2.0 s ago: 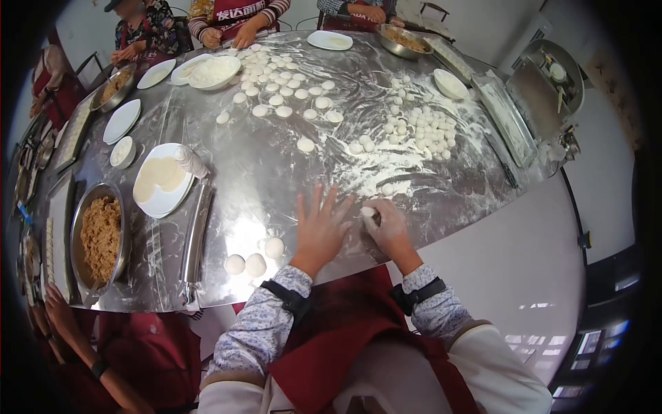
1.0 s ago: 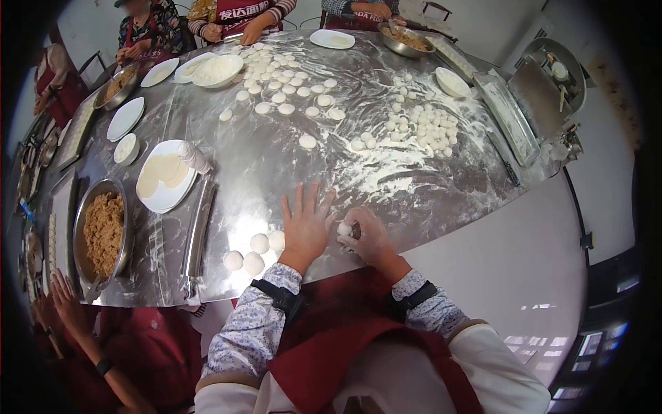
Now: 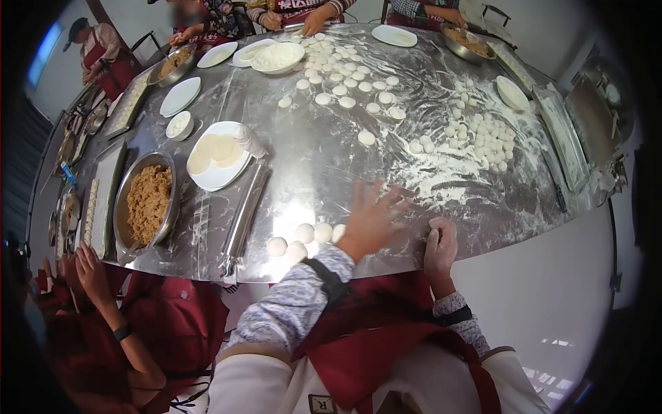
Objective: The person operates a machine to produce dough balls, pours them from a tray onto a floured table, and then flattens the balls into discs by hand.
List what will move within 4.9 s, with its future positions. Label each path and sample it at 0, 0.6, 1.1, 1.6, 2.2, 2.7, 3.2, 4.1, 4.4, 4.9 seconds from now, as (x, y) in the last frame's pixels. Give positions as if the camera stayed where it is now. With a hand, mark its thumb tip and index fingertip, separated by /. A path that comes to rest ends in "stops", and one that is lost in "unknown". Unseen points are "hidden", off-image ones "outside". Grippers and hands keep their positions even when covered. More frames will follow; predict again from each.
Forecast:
white dough piece: hidden hidden hidden (358, 230) hidden hidden (306, 221) stops
white dough piece: hidden hidden hidden (364, 217) (377, 229) (373, 225) (349, 228) (328, 223) (321, 222) (321, 222)
white dough piece: hidden hidden hidden hidden (390, 231) (384, 228) (390, 231) (369, 236) (363, 231) (354, 223)
left hand: (401, 226)/(406, 199) (337, 241)/(317, 205) (356, 224)/(356, 192) (359, 245)/(356, 216) (351, 201)/(344, 168) (359, 222)/(355, 202) (353, 234)/(351, 223) (360, 199)/(358, 170) (402, 226)/(406, 197) (302, 249)/(287, 216)
right hand: (435, 232)/(434, 225) (362, 254)/(352, 232) (408, 161)/(409, 141) (368, 236)/(365, 223) (383, 237)/(387, 222) (374, 234)/(380, 219) (381, 238)/(384, 226) (372, 246)/(376, 233) (419, 228)/(418, 221) (384, 247)/(380, 239)

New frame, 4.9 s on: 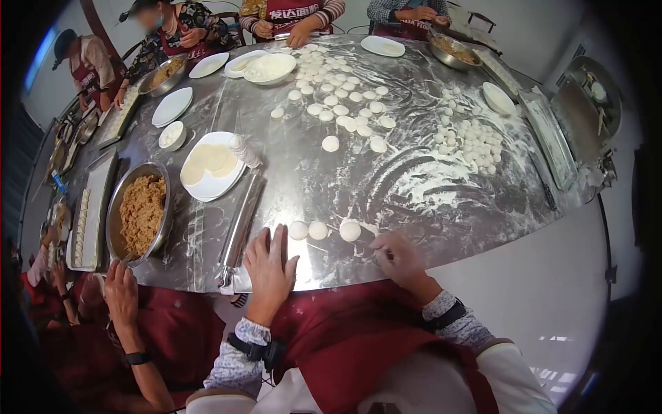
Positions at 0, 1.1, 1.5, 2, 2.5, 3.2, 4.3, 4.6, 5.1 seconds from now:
white dough piece: hidden hidden hidden hidden (357, 224) (330, 242) (283, 246) stops
white dough piece: hidden hidden hidden hidden hidden (395, 222) (385, 225) (383, 225) (345, 246)
left hand: (299, 257)/(284, 225) (290, 263)/(282, 236) (290, 260)/(283, 233) (286, 262)/(280, 236) (331, 247)/(333, 230) (335, 249)/(326, 235) (370, 226)/(370, 193) (353, 227)/(353, 199) (335, 222)/(332, 196)
right hand: (381, 252)/(376, 245) (376, 161)/(369, 136) (428, 136)/(432, 122) (399, 221)/(391, 198) (380, 237)/(371, 215) (357, 253)/(355, 236) (379, 237)/(382, 222) (382, 230)/(384, 221) (345, 254)/(341, 237)

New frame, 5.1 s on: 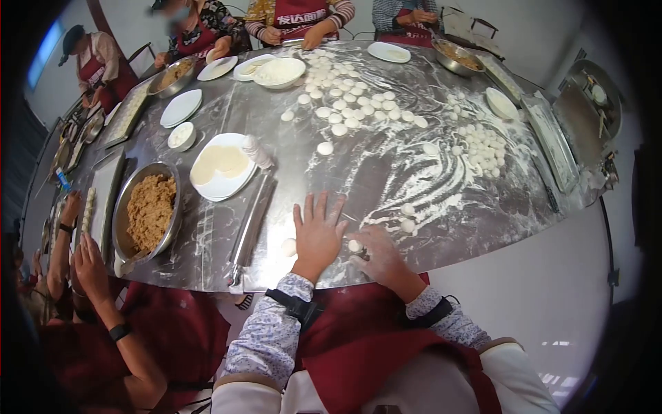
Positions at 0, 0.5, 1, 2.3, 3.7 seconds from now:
white dough piece: (355, 245) hidden hidden (303, 245) (303, 245)
white dough piece: (408, 225) (406, 227) (360, 243) (321, 239) (321, 239)
left hand: (345, 222)/(342, 197) (387, 225)/(391, 195) (358, 218)/(359, 191) (416, 221)/(421, 193) (424, 229)/(429, 203)
right hand: (355, 254)/(352, 236) (400, 233)/(406, 219) (369, 245)/(373, 231) (462, 168)/(463, 153) (437, 232)/(432, 226)

